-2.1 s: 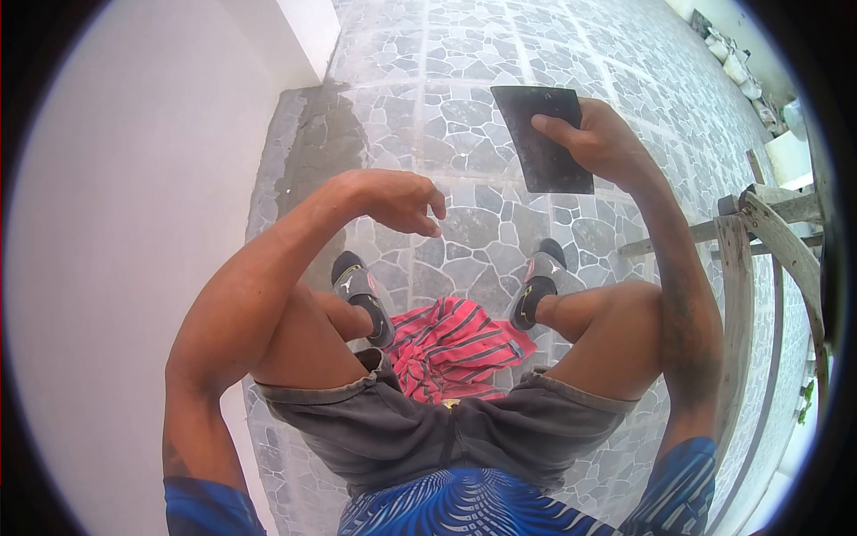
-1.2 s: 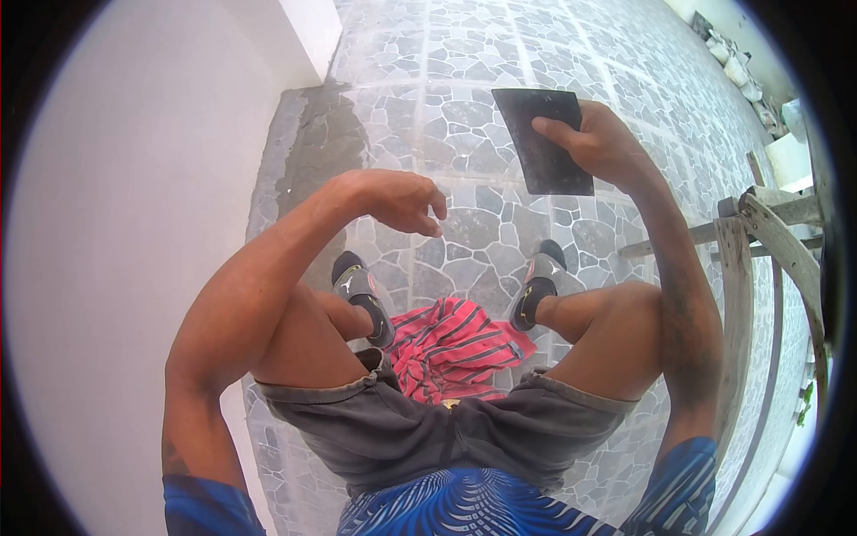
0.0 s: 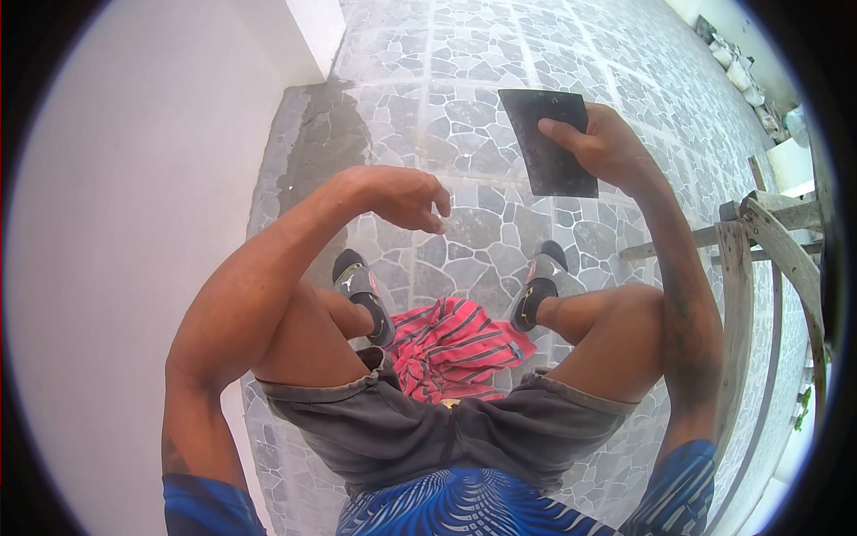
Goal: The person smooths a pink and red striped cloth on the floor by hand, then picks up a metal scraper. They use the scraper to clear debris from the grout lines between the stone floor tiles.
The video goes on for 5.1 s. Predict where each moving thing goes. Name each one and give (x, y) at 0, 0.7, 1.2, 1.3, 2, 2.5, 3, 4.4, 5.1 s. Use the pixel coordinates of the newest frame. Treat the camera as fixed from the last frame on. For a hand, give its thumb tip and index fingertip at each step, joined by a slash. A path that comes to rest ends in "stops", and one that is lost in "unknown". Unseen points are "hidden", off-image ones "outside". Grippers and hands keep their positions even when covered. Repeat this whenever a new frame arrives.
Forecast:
dark rectangular metal scraper: (552, 143) (552, 142) (552, 142) (551, 143) (549, 146) (548, 149) (548, 150) (543, 153) (540, 159)
right hand: (541, 125)/(542, 125) (542, 126)/(543, 125) (542, 126)/(542, 122) (543, 126)/(542, 123) (539, 128)/(539, 129) (538, 131)/(539, 131) (538, 132)/(538, 130) (536, 137)/(533, 137) (531, 143)/(527, 142)

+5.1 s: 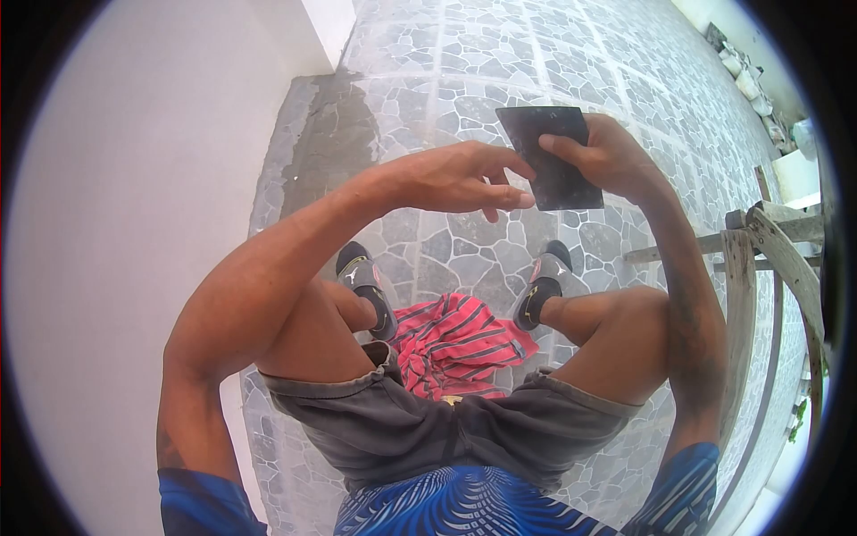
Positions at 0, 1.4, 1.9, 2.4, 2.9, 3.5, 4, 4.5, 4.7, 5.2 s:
dark rectangular metal scraper: (554, 158) (552, 158) (558, 160) (614, 205) (605, 202) (572, 221) (551, 203) (593, 116) (590, 122) (613, 113)
left hand: (533, 202)/(526, 181) (538, 184)/(528, 166) (468, 286)/(459, 267) (461, 416)/(454, 410) (448, 413)/(444, 407) (459, 421)/(461, 419) (472, 426)/(475, 426) (487, 368)/(485, 368) (485, 362)/(482, 364) (491, 309)/(483, 300)
right hand: (547, 141)/(542, 141) (542, 146)/(538, 143) (549, 145)/(548, 141) (609, 191)/(604, 181) (606, 191)/(600, 181) (574, 221)/(582, 221) (565, 205)/(558, 193) (590, 120)/(590, 122) (585, 109)/(585, 111) (601, 91)/(601, 89)

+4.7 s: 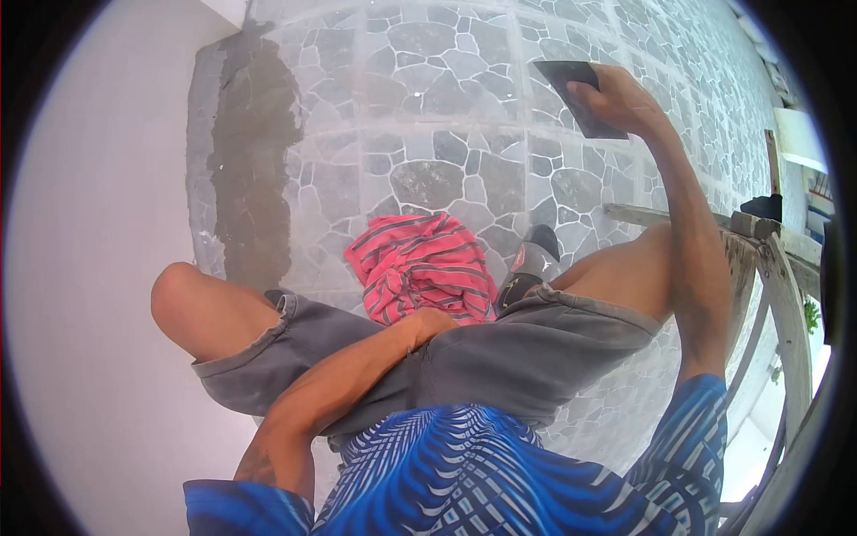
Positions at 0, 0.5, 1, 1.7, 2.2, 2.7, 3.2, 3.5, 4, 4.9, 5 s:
dark rectangular metal scraper: (583, 99) (622, 108) (654, 92) (593, 156) (492, 124) (475, 154) (455, 138) (453, 143) (447, 139) (451, 157) (445, 145)
left hand: (446, 354)/(444, 350) (444, 327)/(437, 310) (246, 428)/(246, 423) (275, 223)/(296, 231) (372, 164)/(375, 164) (363, 160)/(364, 158) stops
right hand: (578, 84)/(576, 77) (613, 77)/(610, 62) (665, 65)/(660, 45) (595, 137)/(595, 132) (495, 138)/(485, 121) (468, 161)/(456, 143) (452, 148)/(444, 131) (449, 151)/(441, 137) (439, 149)/(434, 141) stops

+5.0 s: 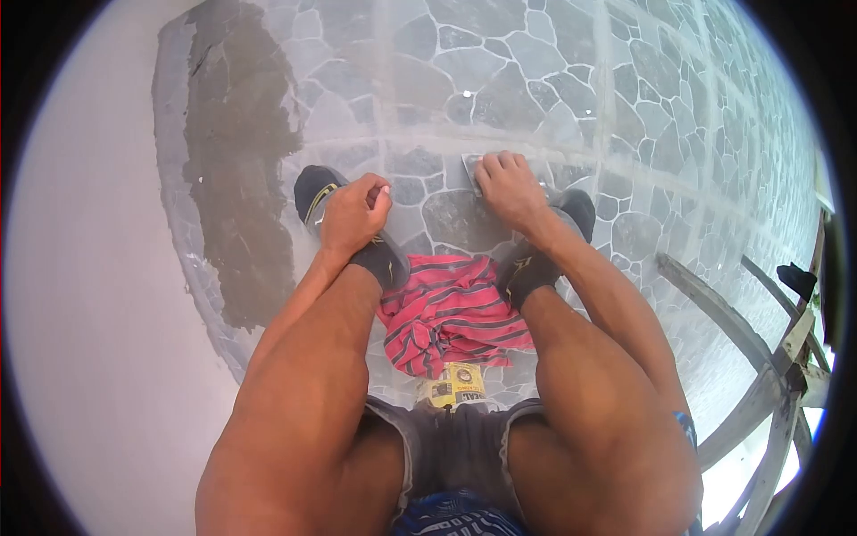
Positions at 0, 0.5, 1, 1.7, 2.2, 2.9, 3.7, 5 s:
dark rectangular metal scraper: (498, 174) (506, 165) (553, 150) (585, 202) (586, 199) (588, 199) (586, 184) (556, 186)
right hand: (486, 184)/(482, 171) (501, 175)/(495, 155) (556, 169)/(542, 145) (579, 199)/(571, 181) (586, 204)/(579, 185) (589, 204)/(587, 187) (586, 189)/(587, 180) (550, 196)/(544, 173)

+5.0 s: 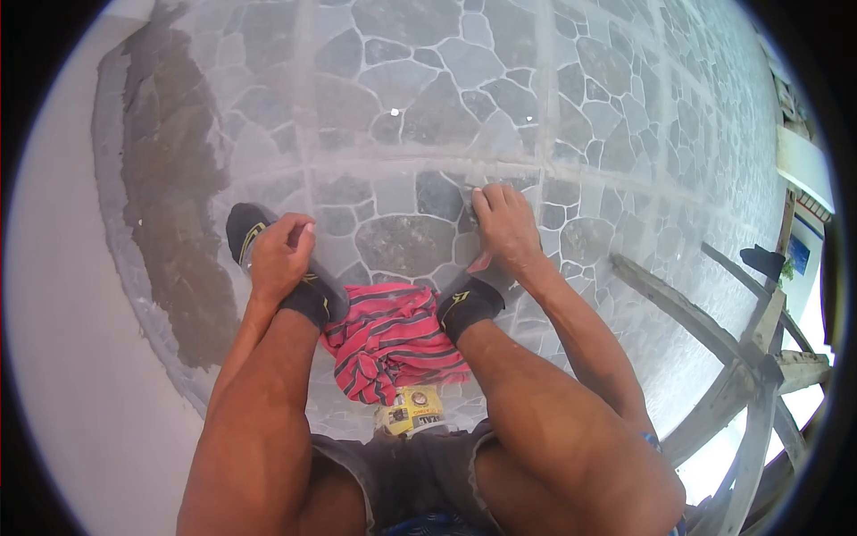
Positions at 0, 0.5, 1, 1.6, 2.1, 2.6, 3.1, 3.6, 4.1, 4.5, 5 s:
dark rectangular metal scraper: (494, 202) (489, 183) (488, 202) (460, 190) (444, 184) (445, 191) (445, 194) (441, 207) (430, 215) (438, 198) (437, 197)
right hand: (488, 213)/(480, 191) (481, 202)/(477, 184) (482, 205)/(472, 184) (455, 207)/(446, 187) (439, 202)/(431, 178) (431, 208)/(424, 177) (430, 208)/(427, 181) (446, 223)/(433, 188) (410, 239)/(428, 190) (405, 222)/(427, 180) (405, 217)/(427, 177)

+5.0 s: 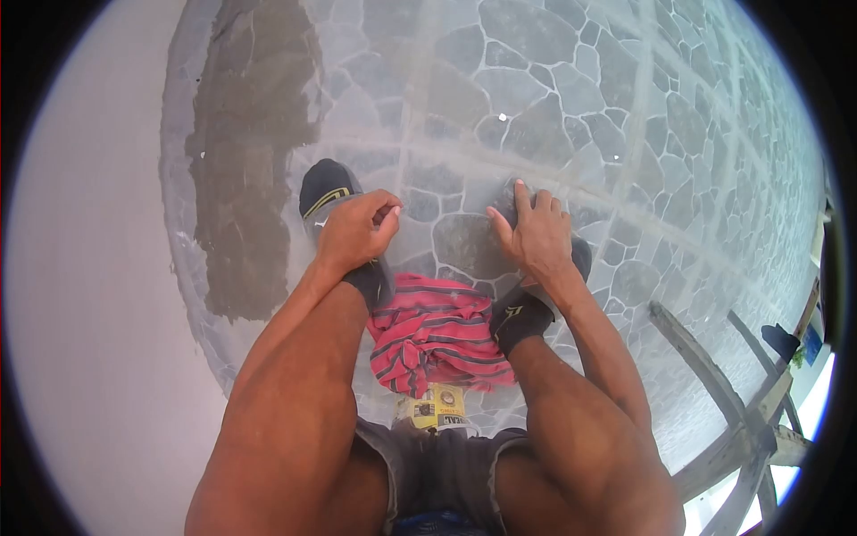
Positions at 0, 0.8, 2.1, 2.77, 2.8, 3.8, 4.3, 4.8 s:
dark rectangular metal scraper: (526, 209) (519, 215) (526, 209) (524, 211) (526, 207) (561, 233) (561, 235) (562, 227)
right hand: (492, 219)/(520, 187) (486, 222)/(517, 189) (491, 220)/(521, 187) (487, 217)/(521, 184) (487, 219)/(520, 185) (531, 236)/(562, 205) stops

